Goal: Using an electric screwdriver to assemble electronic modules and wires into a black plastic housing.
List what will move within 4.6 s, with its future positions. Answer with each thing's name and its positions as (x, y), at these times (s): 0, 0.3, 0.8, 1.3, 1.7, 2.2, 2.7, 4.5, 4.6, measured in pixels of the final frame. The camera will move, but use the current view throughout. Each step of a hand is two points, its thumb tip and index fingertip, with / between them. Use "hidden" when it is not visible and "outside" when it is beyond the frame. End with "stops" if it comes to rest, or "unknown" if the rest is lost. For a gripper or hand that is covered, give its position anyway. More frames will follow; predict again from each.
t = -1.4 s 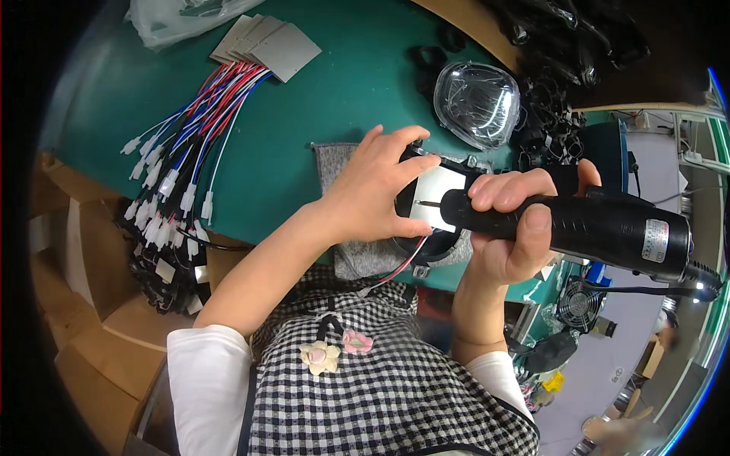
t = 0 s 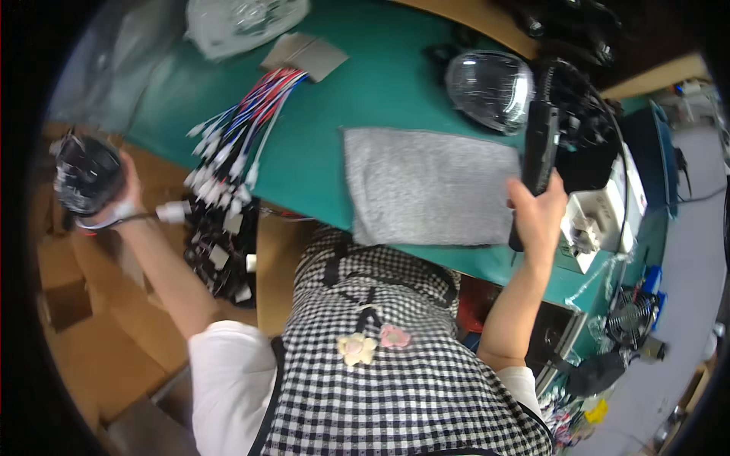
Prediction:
black electric screwdriver: (536, 165) (532, 153) (550, 158) (548, 197) (548, 215) (503, 213) (480, 171) (550, 231) (550, 226)
black housing with wired plate: (89, 174) (205, 276) hidden hidden hidden hidden hidden hidden hidden
black plastic lamp housing: (490, 89) (490, 89) (490, 89) (490, 89) (490, 89) (415, 125) (415, 165) (453, 198) (453, 198)
square LED board with wires: hidden hidden hidden (236, 66) (332, 85) stops
black plastic retaining ring: hidden hidden hidden (525, 169) (508, 187) hidden hidden (521, 234) (521, 232)
left hand: (82, 200)/(88, 168) (189, 276)/(201, 267) (330, 237)/(314, 211) (215, 111)/(231, 105) (470, 143)/(505, 84) (380, 127)/(382, 107) (384, 173)/(366, 138) (441, 191)/(442, 180) (440, 190)/(442, 179)
right hand: (512, 181)/(531, 171) (513, 169)/(520, 175) (526, 170)/(531, 164) (511, 227)/(522, 191) (516, 248)/(513, 201) (503, 239)/(514, 218) (468, 203)/(495, 193) (516, 252)/(530, 233) (517, 248)/(531, 228)

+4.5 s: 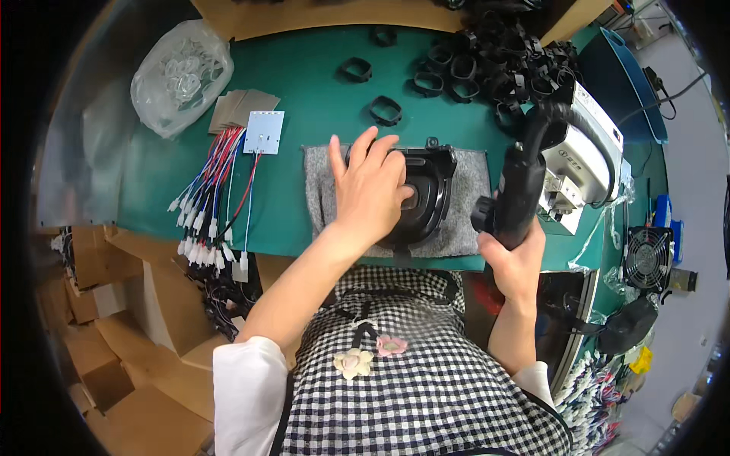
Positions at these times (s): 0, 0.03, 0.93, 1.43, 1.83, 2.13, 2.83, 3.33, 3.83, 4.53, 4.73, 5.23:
black electric screwdriver: (517, 199) (514, 195) (490, 201) (502, 206) (574, 230) (584, 240) (655, 259) (642, 236) (599, 215) (550, 137) (571, 180) (644, 201)
square LED board with wires: (263, 132) (263, 132) (263, 132) (263, 132) (271, 120) (308, 118) (291, 130) (258, 152) (398, 187) (415, 188) (420, 190) (400, 182)
black plastic retaining ring: (482, 213) (479, 211) (399, 195) (399, 195) (399, 195) (399, 195) (399, 195) (399, 195) hidden hidden hidden hidden
left hand: (399, 191)/(393, 182) (398, 191)/(392, 181) (412, 219)/(399, 175) (304, 165)/(278, 158) (252, 172)/(240, 185) (274, 174)/(268, 189) (295, 159)/(290, 106) (268, 184)/(258, 127) (401, 217)/(403, 160) (415, 221)/(422, 163) (417, 223)/(426, 166) (403, 217)/(400, 152)
right hand: (485, 231)/(497, 207) (483, 228)/(495, 202) (455, 236)/(475, 196) (465, 239)/(483, 191) (537, 242)/(561, 194) (551, 247)/(577, 200) (661, 252)/(683, 216) (621, 245)/(658, 169) (591, 212)/(617, 147) (452, 199)/(469, 89) (477, 216)/(513, 113) (620, 181)/(641, 160)

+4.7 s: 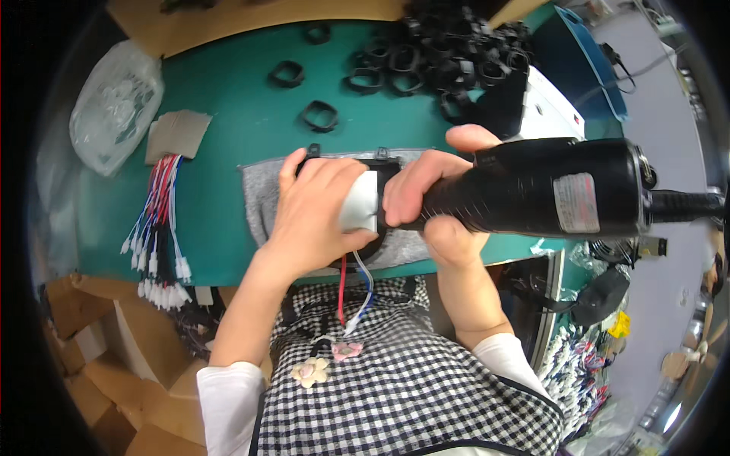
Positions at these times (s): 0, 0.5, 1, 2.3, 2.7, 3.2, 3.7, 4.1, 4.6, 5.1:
black electric screwdriver: (525, 189) (607, 188) (452, 194) (424, 96) (312, 104) (365, 90) (424, 174) (429, 183) (405, 191) (398, 177)
black plastic lamp housing: (354, 205) (337, 201) (355, 200) (194, 339) hidden hidden hidden hidden hidden hidden
black plastic lamp housing: hidden hidden hidden hidden outside outside (304, 156) (324, 205) stops
square LED board with wires: (358, 202) (337, 194) (345, 196) hidden hidden hidden hidden hidden hidden hidden
black plastic retaining ring: (319, 116) (319, 116) (319, 116) (319, 116) (329, 116) (343, 115) (398, 194) (405, 215) hidden hidden
left hand: (362, 233)/(363, 173) (347, 228)/(334, 161) (354, 232)/(329, 166) (188, 350)/(189, 339) (70, 218)/(66, 208) (305, 7)/outside (273, 206)/(290, 173) (267, 218)/(300, 187) (142, 113)/(132, 118) (250, 164)/(241, 143)
right hand: (417, 243)/(452, 114) (580, 171)/(602, 144) (397, 238)/(475, 68) (382, 115)/(402, 95) (339, 122)/(338, 98) (358, 130)/(374, 100) (404, 207)/(419, 181) (414, 216)/(427, 185) (399, 228)/(421, 202) (396, 214)/(420, 186)

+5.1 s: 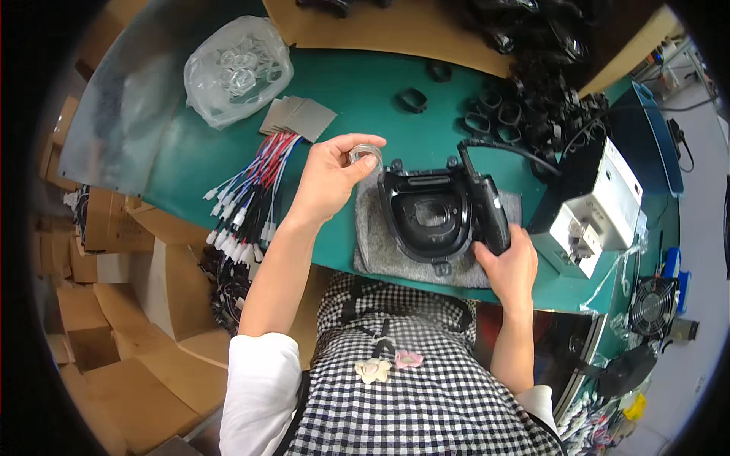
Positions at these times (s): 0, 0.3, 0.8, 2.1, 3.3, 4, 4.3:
black electric screwdriver: (489, 217) (487, 217) (486, 222) (413, 200) (599, 258) (647, 286) (647, 243)
square LED board with wires: hidden hidden hidden (309, 120) (315, 124) (270, 83) (295, 111)
square LED board with wires: hidden hidden hidden hidden hidden (309, 93) (332, 122)
small clear lens: (365, 158) (432, 206) (434, 217) hidden (436, 216) stops
left hand: (378, 165)/(373, 145) (422, 198)/(427, 193) (423, 208)/(425, 196) (425, 245)/(419, 197) (302, 151)/(328, 100) (269, 107)/(269, 58) (287, 119)/(284, 94)
right hand: (480, 248)/(505, 230) (478, 247)/(506, 228) (477, 251)/(503, 233) (442, 231)/(441, 202) (557, 273)/(582, 224) (609, 278)/(656, 217) (621, 241)/(645, 192)

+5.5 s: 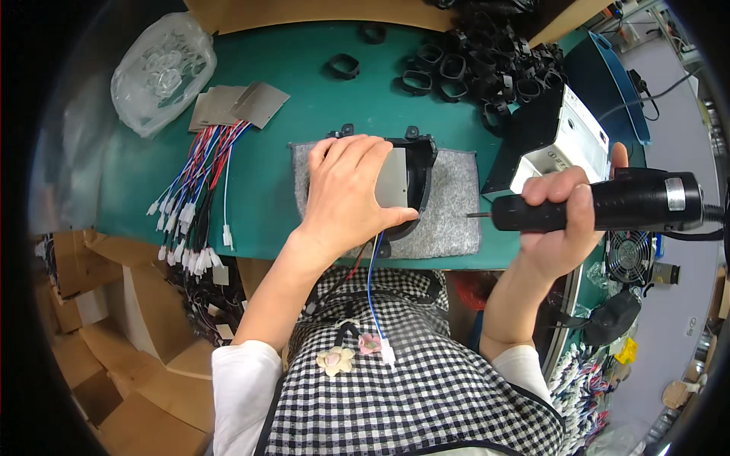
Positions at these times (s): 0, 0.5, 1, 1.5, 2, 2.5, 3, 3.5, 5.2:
black electric screwdriver: (599, 205) (547, 148) (608, 227) (621, 231) (460, 150) (410, 180) (485, 70) (344, 81) (448, 183)
black plastic lamp housing: (386, 188) (386, 185) (383, 186) (383, 182) (381, 181) (382, 183) (281, 170) (196, 309) hidden
square LED board with wires: (386, 179) (391, 176) (389, 178) (381, 174) (373, 171) (372, 174) (282, 175) hidden hidden
left hand: (400, 211)/(389, 149) (401, 211)/(394, 150) (398, 208)/(387, 148) (391, 210)/(365, 125) (382, 207)/(371, 140) (384, 209)/(372, 145) (226, 185)/(209, 159) (181, 327)/(184, 318) (390, 225)/(385, 167)
right hand: (586, 193)/(613, 144) (462, 149)/(516, 91) (587, 215)/(623, 170) (607, 210)/(635, 183) (402, 151)/(473, 58) (350, 229)/(373, 102) (430, 75)/(458, 44) (364, 110)/(366, 83) (444, 219)/(459, 195)

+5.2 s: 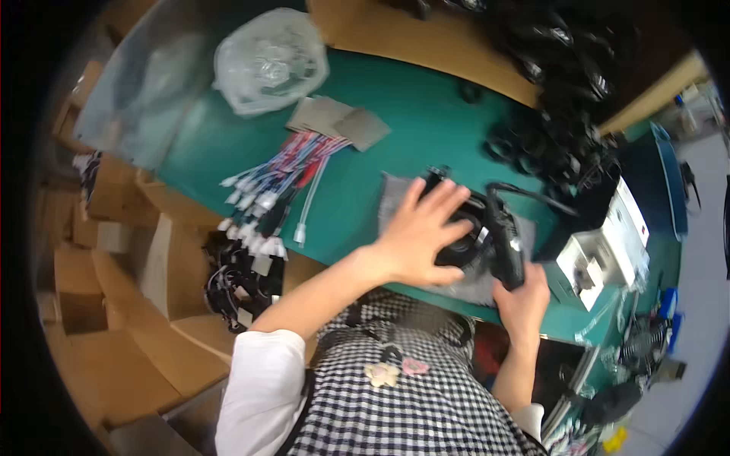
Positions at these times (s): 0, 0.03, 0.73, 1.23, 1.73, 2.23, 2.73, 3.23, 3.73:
black electric screwdriver: (505, 245) (512, 251) (507, 263) (545, 260) (538, 258) (444, 205) (533, 237) (533, 260) (644, 343)
square LED board with wires: (363, 128) (363, 128) (363, 128) (363, 128) (363, 128) (363, 128) (363, 128) (363, 128) (349, 110)
small clear lens: hidden hidden (271, 68) (451, 212) (452, 227) stops
black plastic retaining ring: hidden hidden hidden (520, 265) (515, 262) (485, 246) (454, 229) stops
left hand: (449, 269)/(458, 218) (453, 275)/(464, 224) (286, 75)/(281, 65) (453, 211)/(444, 204) (442, 222)/(444, 209) (431, 252)/(429, 205) (445, 252)/(445, 199) (426, 218)/(428, 167) (332, 126)/(352, 83)
right hand: (494, 276)/(512, 258) (499, 280)/(517, 264) (498, 292)/(521, 272) (512, 281)/(531, 274) (509, 279)/(527, 273) (457, 241)/(471, 212) (488, 265)/(508, 233) (502, 278)/(522, 244) (648, 333)/(677, 318)

